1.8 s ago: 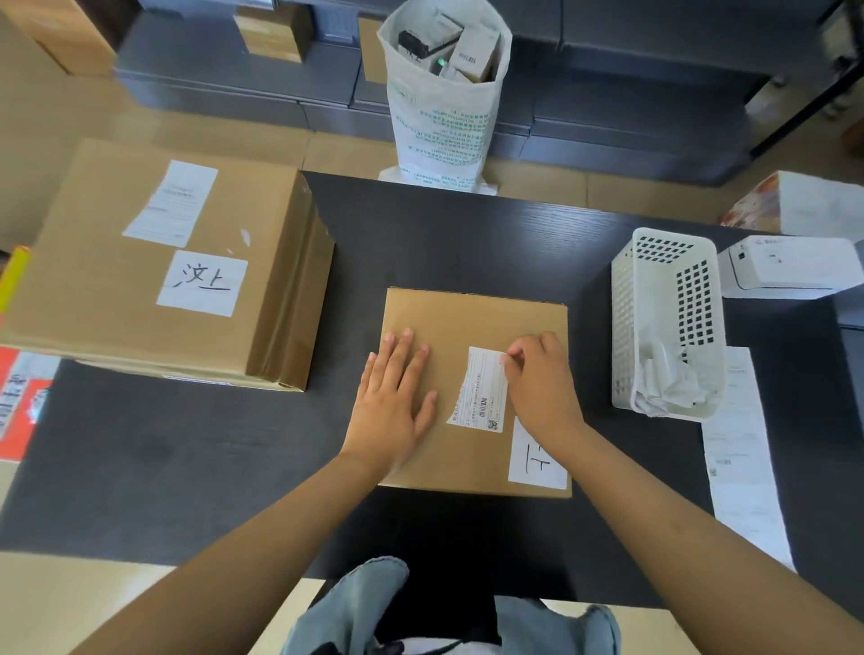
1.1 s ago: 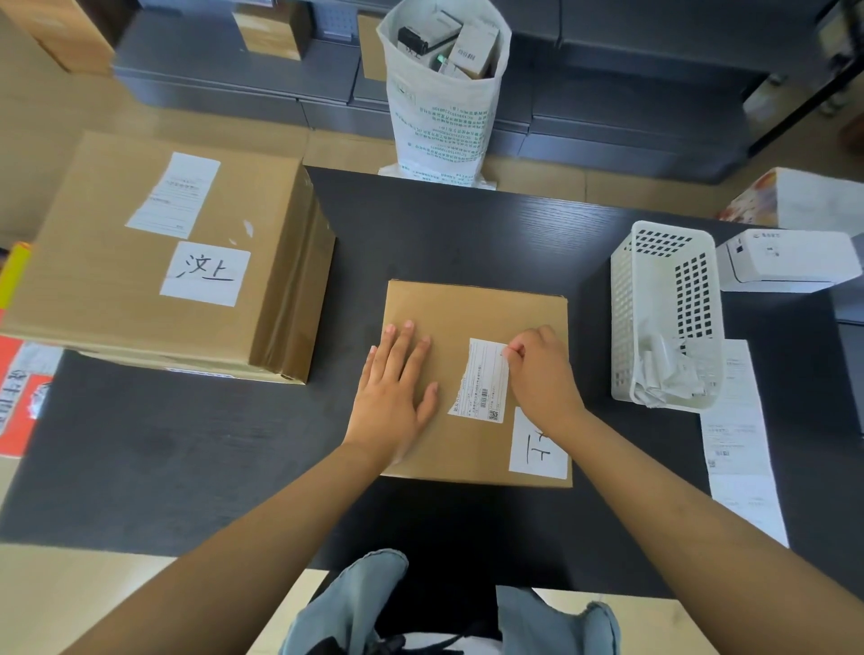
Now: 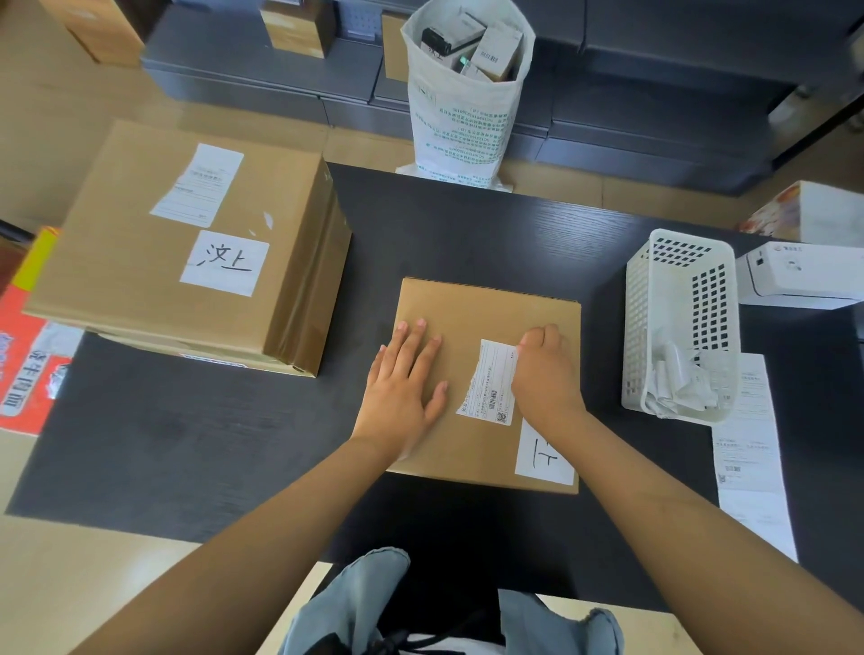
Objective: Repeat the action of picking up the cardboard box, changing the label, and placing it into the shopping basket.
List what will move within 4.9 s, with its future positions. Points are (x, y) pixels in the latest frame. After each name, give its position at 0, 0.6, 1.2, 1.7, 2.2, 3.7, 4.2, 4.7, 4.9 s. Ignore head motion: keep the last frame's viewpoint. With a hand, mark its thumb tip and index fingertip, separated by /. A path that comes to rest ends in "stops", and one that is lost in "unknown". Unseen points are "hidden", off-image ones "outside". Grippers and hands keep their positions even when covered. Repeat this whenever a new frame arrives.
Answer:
torn white shipping label: (490, 384) (492, 383) (492, 386) (490, 392) (488, 402) (713, 388) (680, 369) (692, 375) (692, 375)
left hand: (441, 379)/(431, 331) (442, 379)/(432, 332) (443, 382)/(434, 334) (445, 381)/(437, 334) (445, 379)/(435, 332) (629, 369)/(618, 362) (673, 384)/(660, 385) (690, 399)/(681, 394) (723, 420)/(709, 407)
right hand: (522, 361)/(524, 343) (519, 347)/(514, 358) (519, 353)/(517, 357) (523, 361)/(513, 371) (513, 385)/(512, 395) (727, 398)/(732, 366) (678, 379)/(703, 337) (734, 399)/(721, 382) (785, 429)/(771, 409)

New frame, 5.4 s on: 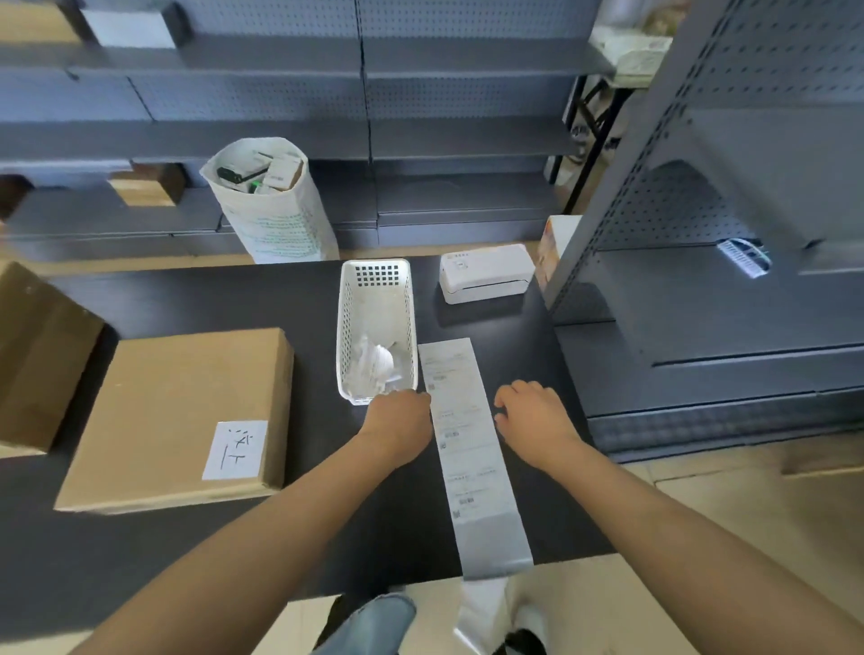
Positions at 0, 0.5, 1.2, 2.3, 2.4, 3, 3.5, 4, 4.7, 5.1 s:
rectangular white shipping label: (478, 486) (478, 486) (478, 472) (443, 439) (431, 431) (456, 465) (434, 479) (269, 477) (186, 395) (198, 386)
long white label backing strip: (471, 459) (471, 459) (474, 457) (481, 457) (480, 454) (404, 417) stops
left hand: (423, 406)/(418, 405) (481, 492)/(475, 484) (501, 502)/(493, 489) (401, 417)/(411, 429) (394, 410)/(400, 415) (450, 464)/(449, 461) (369, 525)/(361, 498) (134, 561)/(140, 531) (79, 416)/(93, 406) (108, 386)/(122, 388)
right hand: (500, 404)/(497, 397) (533, 484)/(528, 478) (507, 524)/(498, 514) (538, 526)/(526, 520) (542, 528)/(529, 526) (476, 413)/(469, 438) (477, 478)/(471, 483) (301, 477)/(301, 472) (208, 385)/(208, 391) (220, 378)/(216, 388)

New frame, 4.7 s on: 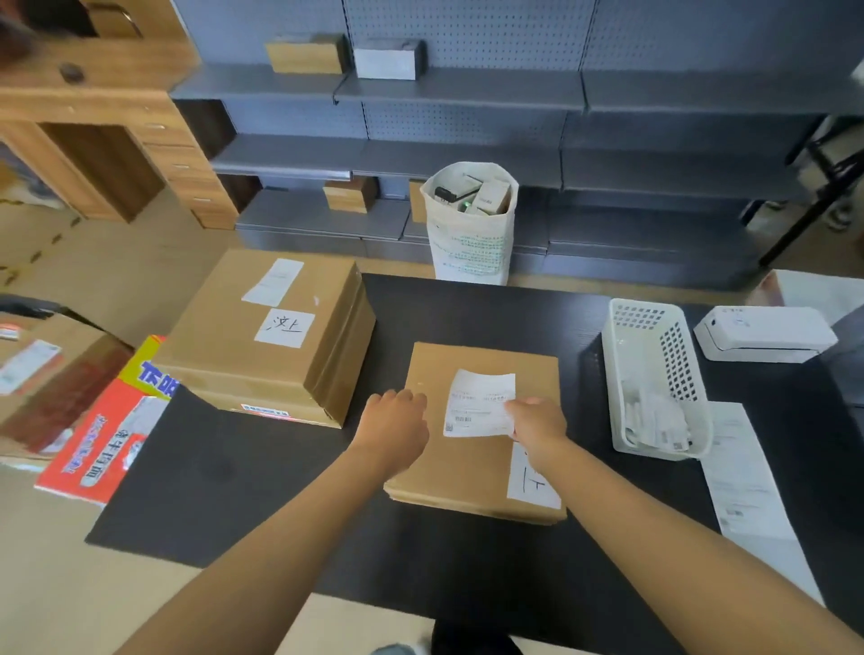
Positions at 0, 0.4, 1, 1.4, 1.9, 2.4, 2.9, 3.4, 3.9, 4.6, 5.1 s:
flat cardboard box with handwritten tag: (478, 429) (478, 429) (478, 429) (478, 429) (478, 429) (478, 429) (478, 429) (480, 424) (472, 409) (607, 512) outside
rectangular white shipping label: (479, 404) (480, 395) (483, 397) (480, 394) (477, 392) (479, 393) (481, 396) (480, 397) (474, 378) (643, 480) outside
left hand: (422, 408)/(422, 399) (430, 383)/(433, 385) (468, 405)/(473, 368) (459, 398)/(456, 358) (453, 400)/(452, 357) (454, 418)/(461, 379) (430, 400)/(418, 363) (424, 416)/(406, 410) (413, 398)/(408, 403) (550, 436)/(540, 432) outside
right hand: (511, 401)/(505, 405) (511, 395)/(501, 402) (496, 391)/(520, 385) (501, 392)/(522, 359) (500, 406)/(506, 369) (494, 422)/(495, 384) (521, 399)/(538, 371) (536, 426)/(553, 437) (530, 406)/(549, 418) (716, 578)/(704, 605) unknown

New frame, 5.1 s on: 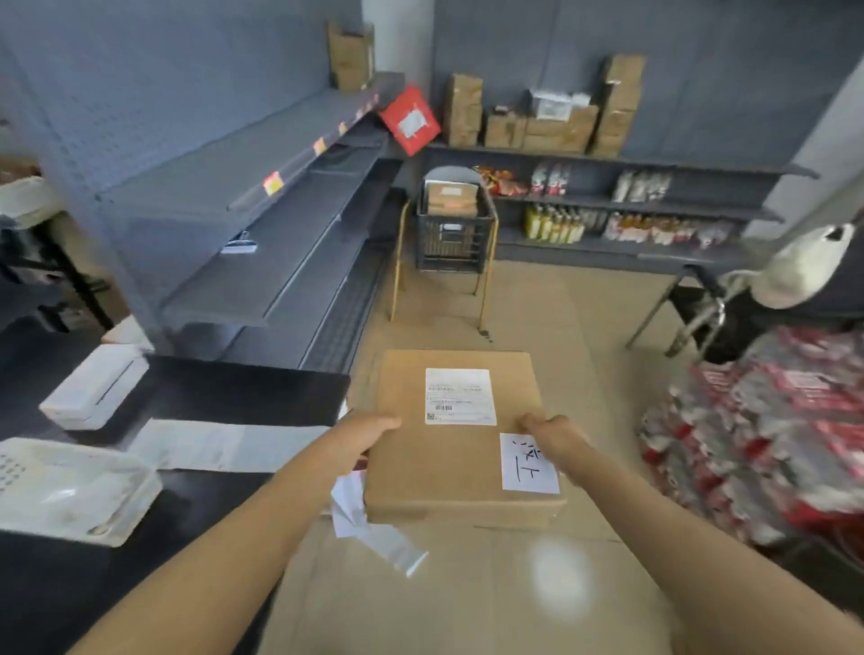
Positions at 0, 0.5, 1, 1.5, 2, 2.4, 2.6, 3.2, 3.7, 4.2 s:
flat cardboard box with handwritten tag: (462, 434) (536, 381) (503, 289) (495, 234) (473, 198) (461, 175) (459, 172) (457, 180) (454, 191) (456, 177)
rectangular white shipping label: (460, 396) (533, 357) (502, 278) (493, 229) (471, 195) (461, 176) (458, 174) (456, 183) (455, 198) (456, 188)
left hand: (403, 419)/(396, 425) (489, 368)/(484, 372) (469, 282)/(464, 289) (468, 233)/(464, 238) (450, 199)/(443, 208) (440, 177)/(436, 184) (439, 175)/(436, 182) (439, 182)/(433, 189) (438, 199)/(427, 199) (441, 168)/(434, 194)
right hand: (521, 416)/(532, 435) (583, 382)/(591, 400) (539, 292)/(549, 308) (522, 238)/(528, 252) (495, 199)/(502, 212) (483, 181)/(488, 193) (479, 179)/(483, 189) (472, 188)/(478, 196) (474, 201)/(480, 205) (469, 175)/(475, 199)

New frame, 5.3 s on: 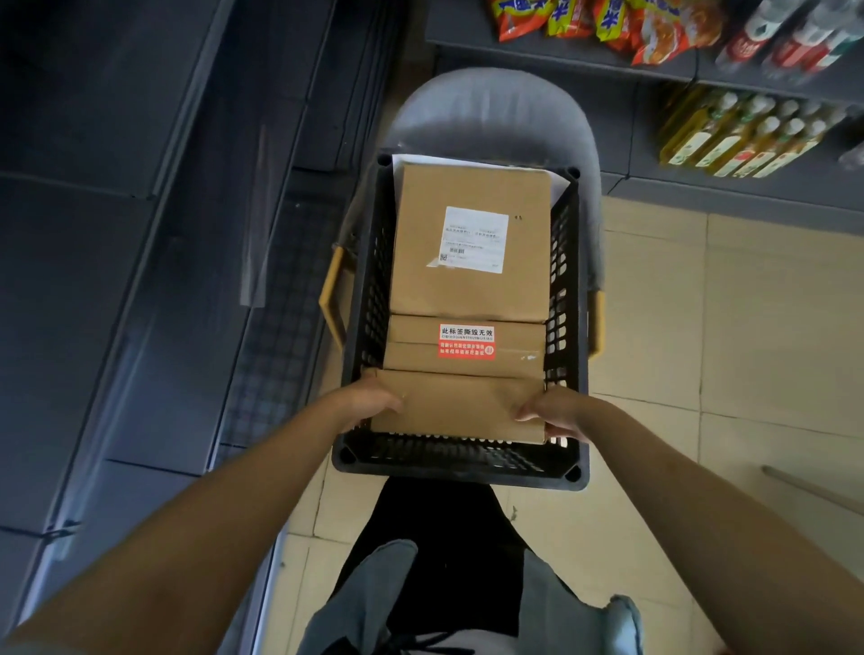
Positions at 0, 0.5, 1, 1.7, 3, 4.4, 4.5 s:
flat cardboard box with handwritten tag: (459, 405) (456, 407) (459, 407) (450, 448) hidden hidden hidden
left hand: (411, 406)/(385, 376) (419, 397)/(389, 375) (419, 394)/(389, 371) (368, 238)/(367, 191) outside unknown
right hand: (510, 416)/(522, 402) (507, 420)/(515, 405) (512, 417)/(524, 404) (525, 261)/(516, 214) outside unknown

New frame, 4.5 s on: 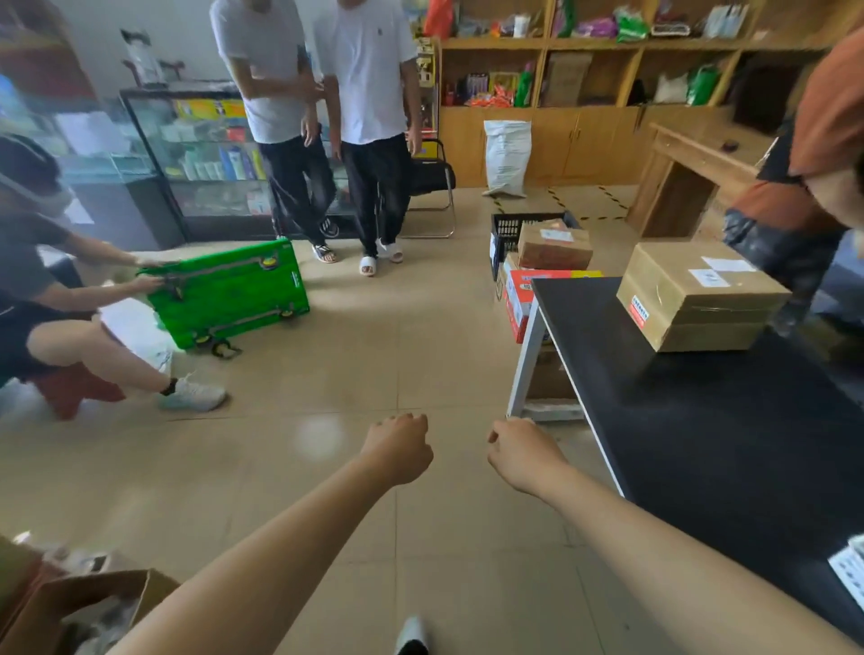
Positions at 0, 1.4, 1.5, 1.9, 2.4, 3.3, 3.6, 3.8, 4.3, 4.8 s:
cardboard box with torn label and handwritten tag: (703, 281) (703, 281) (703, 281) (703, 281) (696, 283) (777, 356) (774, 382) (757, 391) (734, 406) (735, 407)
left hand: (426, 441)/(420, 426) (639, 240)/(642, 241) (654, 238)/(658, 240) (679, 244)/(685, 241) (680, 257)/(672, 247) (753, 314)/(741, 304) (749, 338)/(736, 325) (735, 349)/(724, 335) (707, 367)/(701, 353) (723, 365)/(720, 345)
right hand: (496, 440)/(491, 437) (673, 261)/(668, 265) (692, 260)/(688, 266) (728, 279)/(741, 294) (721, 291)/(735, 303) (823, 382)/(822, 391) (824, 414)/(823, 422) (798, 423)/(803, 436) (771, 437)/(783, 452) (786, 433)/(801, 440)

